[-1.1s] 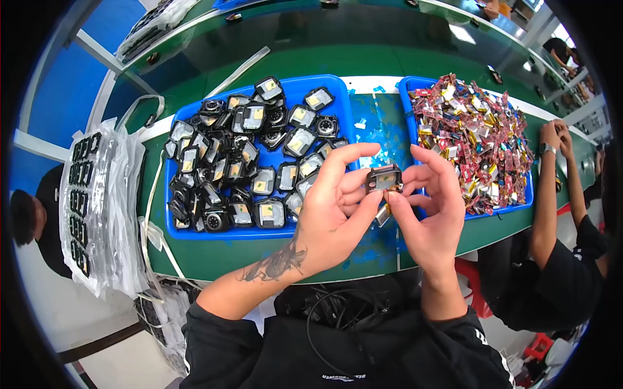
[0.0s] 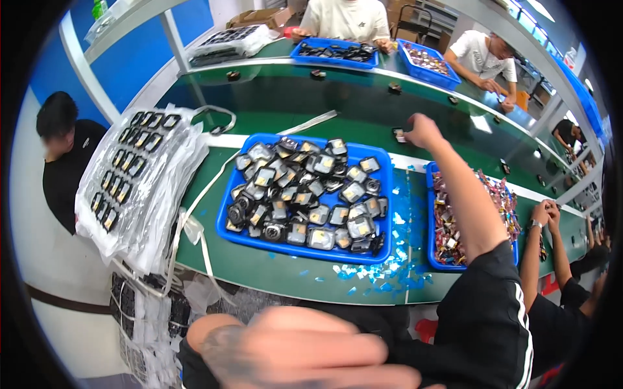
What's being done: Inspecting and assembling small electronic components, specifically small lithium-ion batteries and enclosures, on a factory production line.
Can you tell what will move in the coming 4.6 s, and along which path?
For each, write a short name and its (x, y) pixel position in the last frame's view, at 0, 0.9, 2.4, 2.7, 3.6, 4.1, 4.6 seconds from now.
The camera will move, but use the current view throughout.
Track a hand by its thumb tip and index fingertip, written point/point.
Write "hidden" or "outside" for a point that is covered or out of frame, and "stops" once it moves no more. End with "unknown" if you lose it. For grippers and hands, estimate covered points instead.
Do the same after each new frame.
black enclosure with circuit board and battery: (399, 135) (439, 136) stops
small black plastic enclosure: hidden (375, 186) (395, 194) (391, 206) (380, 200) (382, 203) (393, 206)
left hand: outside (369, 188)/(378, 182) (418, 230)/(413, 209) (407, 223)/(408, 219) (397, 196)/(401, 198) (398, 199)/(403, 202) (412, 227)/(411, 228)
right hand: (408, 136)/(413, 122) (381, 193)/(382, 200) (420, 201)/(417, 188) (418, 204)/(418, 195) (418, 222)/(412, 214) (416, 231)/(429, 220) (418, 237)/(428, 230)

